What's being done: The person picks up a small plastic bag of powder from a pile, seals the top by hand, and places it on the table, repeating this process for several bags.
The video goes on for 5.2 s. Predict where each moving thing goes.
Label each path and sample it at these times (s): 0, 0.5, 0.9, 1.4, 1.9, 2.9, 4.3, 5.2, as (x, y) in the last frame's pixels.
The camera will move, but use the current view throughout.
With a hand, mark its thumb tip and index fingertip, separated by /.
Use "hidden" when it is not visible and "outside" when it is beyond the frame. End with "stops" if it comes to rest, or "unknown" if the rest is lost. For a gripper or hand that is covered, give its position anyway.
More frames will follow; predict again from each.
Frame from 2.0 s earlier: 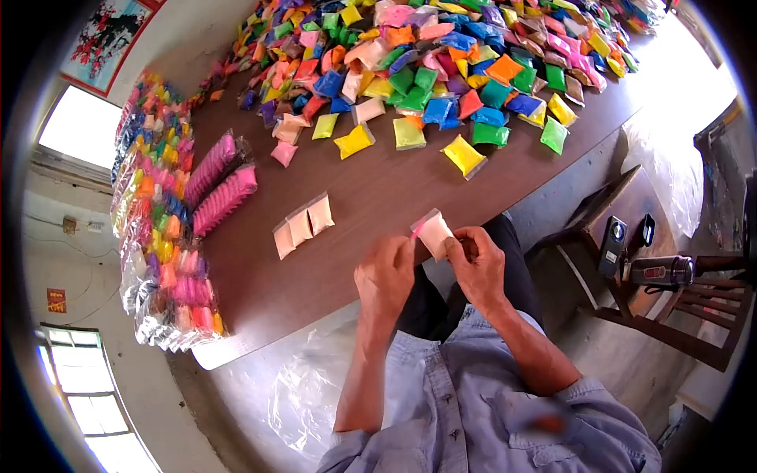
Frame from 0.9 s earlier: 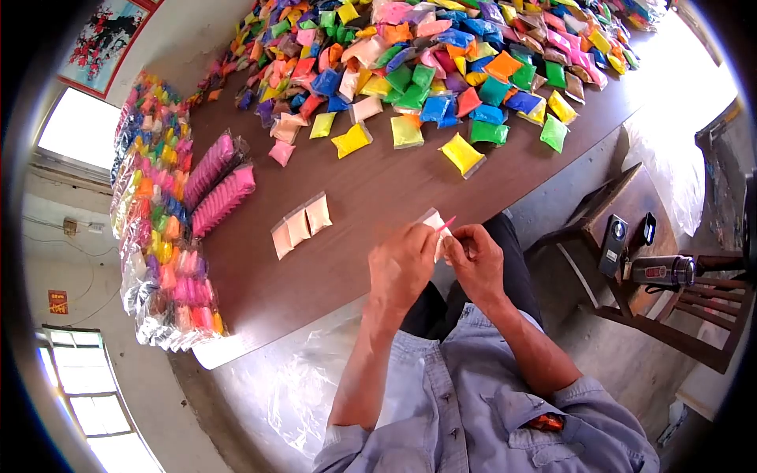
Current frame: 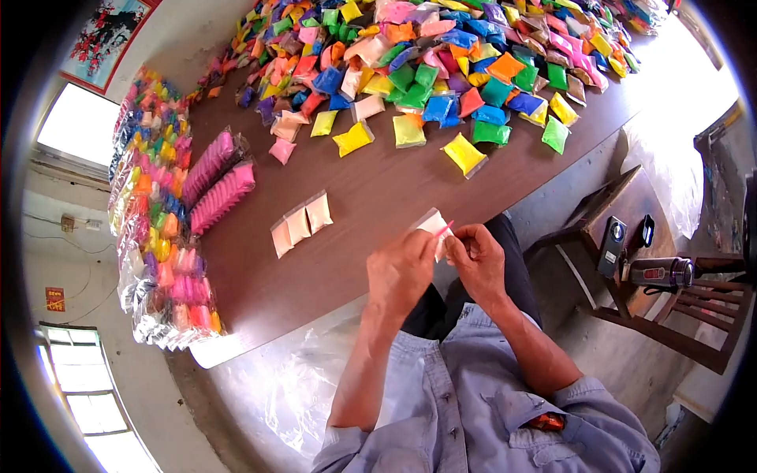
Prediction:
peach powder bag: (434, 228) (433, 228) (429, 235) (417, 234) (414, 238) (416, 244) (276, 241) (279, 239)
pink plastic tool: (442, 231) (441, 242) (406, 236) (409, 251) (410, 257) (266, 277) (252, 282) (258, 281)
left hand: (429, 236)/(423, 239) (431, 249)/(426, 254) (398, 249)/(395, 250) (399, 263)/(396, 264) (402, 269)/(398, 271) (269, 288)/(271, 290) (256, 293)/(256, 293) (258, 290)/(260, 292)
right hand: (451, 239)/(455, 237) (454, 238)/(454, 237) (446, 251)/(448, 251) (432, 253)/(430, 240) (427, 252)/(424, 237) (422, 267)/(418, 240) (279, 254)/(267, 244) (331, 232)/(325, 219)

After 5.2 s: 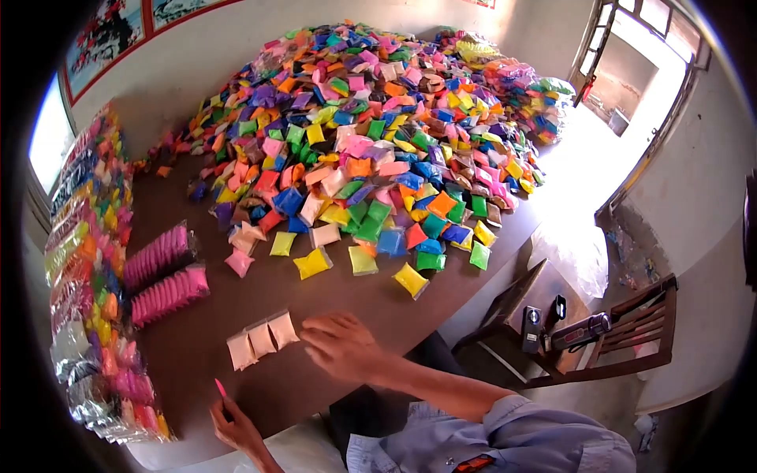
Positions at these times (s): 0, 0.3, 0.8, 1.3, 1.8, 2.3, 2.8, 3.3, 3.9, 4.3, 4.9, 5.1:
peach powder bag: hidden hidden hidden hidden (426, 190) (366, 305) (367, 313) (353, 323) (355, 328) (361, 325) (379, 305) (385, 298)
left hand: (222, 399)/(222, 401) (225, 398)/(225, 401) (226, 392)/(221, 388) (226, 388)/(216, 379) (226, 390)/(221, 382) (229, 396)/(226, 396) (359, 336)/(345, 331) (354, 332)/(348, 342) (344, 326)/(347, 336) (361, 328)/(360, 340) (364, 307)/(366, 319) (377, 289)/(373, 297)
right hand: (311, 348)/(306, 336) (377, 268)/(376, 258) (386, 160)/(391, 155) (423, 155)/(429, 160) (437, 198)/(442, 200) (375, 316)/(370, 300) (374, 323)/(369, 310) (367, 323)/(367, 323) (367, 328)/(371, 326) (375, 321)/(374, 321) (382, 309)/(386, 307) (391, 294)/(392, 291)

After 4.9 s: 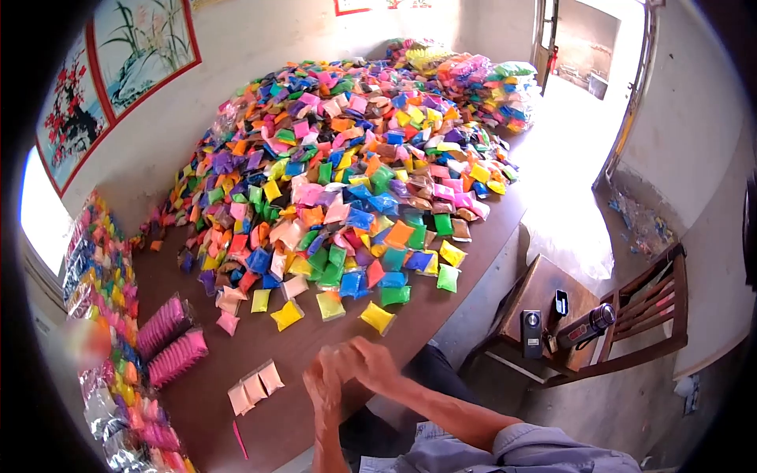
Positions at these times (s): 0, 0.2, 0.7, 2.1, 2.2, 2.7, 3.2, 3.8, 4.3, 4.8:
peach powder bag: (344, 347) (349, 340) (355, 337) (350, 339) (352, 340) (360, 345) (359, 341) (358, 334) (355, 332) (358, 326)
left hand: (327, 352)/(335, 361) (338, 334)/(339, 341) (349, 336)/(347, 348) (343, 332)/(339, 342) (345, 334)/(343, 343) (345, 335)/(346, 340) (349, 339)/(349, 342) (353, 341)/(350, 343) stops
right hand: (345, 352)/(350, 349) (353, 336)/(356, 332) (362, 328)/(364, 329) (355, 329)/(358, 332) (357, 331)/(359, 334) (363, 333)/(362, 335) (370, 325)/(366, 330) stops

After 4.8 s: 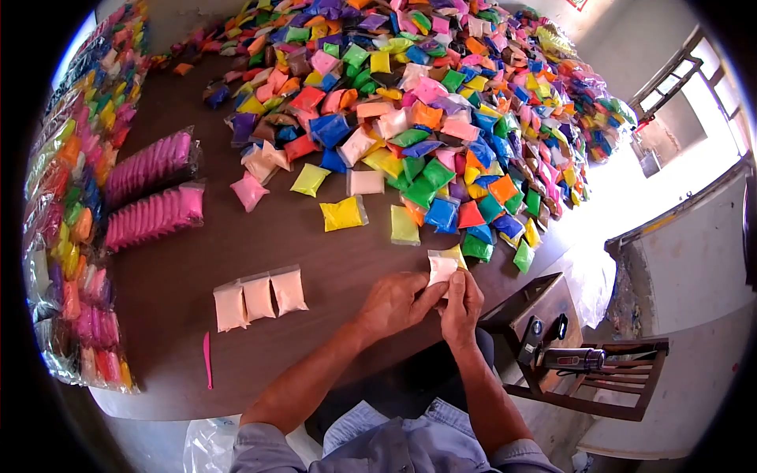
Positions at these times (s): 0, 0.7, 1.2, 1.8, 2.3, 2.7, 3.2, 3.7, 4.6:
peach powder bag: (442, 270) (434, 290) (431, 301) (429, 297) (433, 286) (437, 280) (442, 276) (445, 270) (438, 278)
left hand: (442, 289)/(425, 291) (437, 284)/(426, 286) (433, 282)/(427, 283) (431, 279)/(425, 278) (432, 279)/(424, 278) (439, 283)/(425, 285) (441, 286)/(428, 285) (442, 288)/(427, 289) (437, 278)/(422, 282)
right hand: (456, 274)/(442, 276) (450, 280)/(443, 280) (443, 283)/(439, 278) (440, 279)/(436, 275) (445, 277)/(440, 273) (452, 275)/(440, 276) (454, 277)/(440, 277) (459, 275)/(445, 269) (450, 279)/(439, 277)

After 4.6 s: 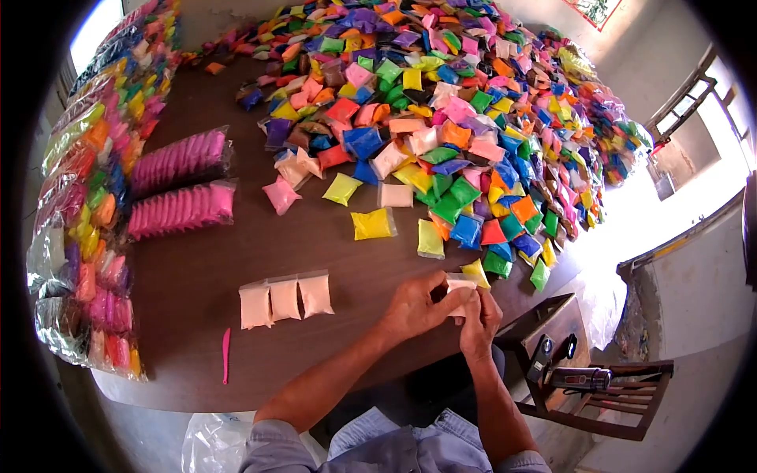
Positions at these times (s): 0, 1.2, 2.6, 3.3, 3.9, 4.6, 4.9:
peach powder bag: (460, 291) (453, 305) (445, 293) (451, 294) (449, 295) (444, 304) (439, 309)
left hand: (460, 291)/(446, 293) (457, 293)/(452, 293) (440, 302)/(430, 310) (445, 307)/(435, 309) (446, 306)/(435, 314) (439, 305)/(429, 311) (431, 304)/(422, 307)
right hand: (471, 292)/(461, 290) (465, 294)/(462, 290) (462, 301)/(460, 296) (468, 296)/(463, 292) (460, 302)/(460, 291) stops

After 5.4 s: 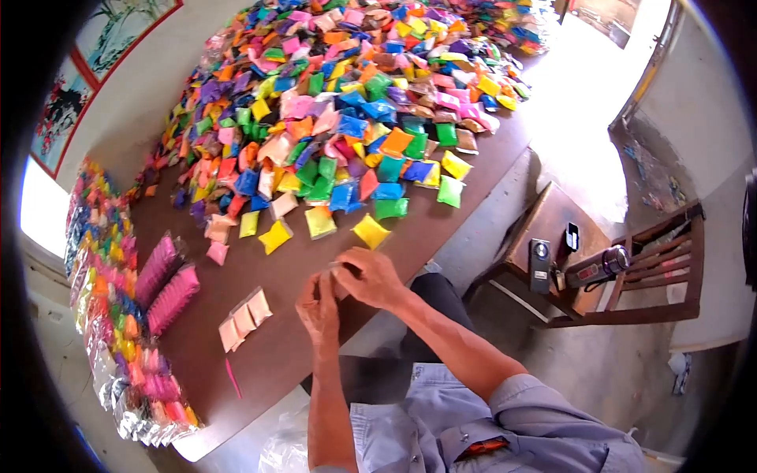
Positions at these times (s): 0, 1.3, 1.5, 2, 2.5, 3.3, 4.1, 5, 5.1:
peach powder bag: (336, 280) (335, 276) (331, 277) (328, 272) (328, 268) (332, 260) (332, 258) (333, 269) (335, 272)

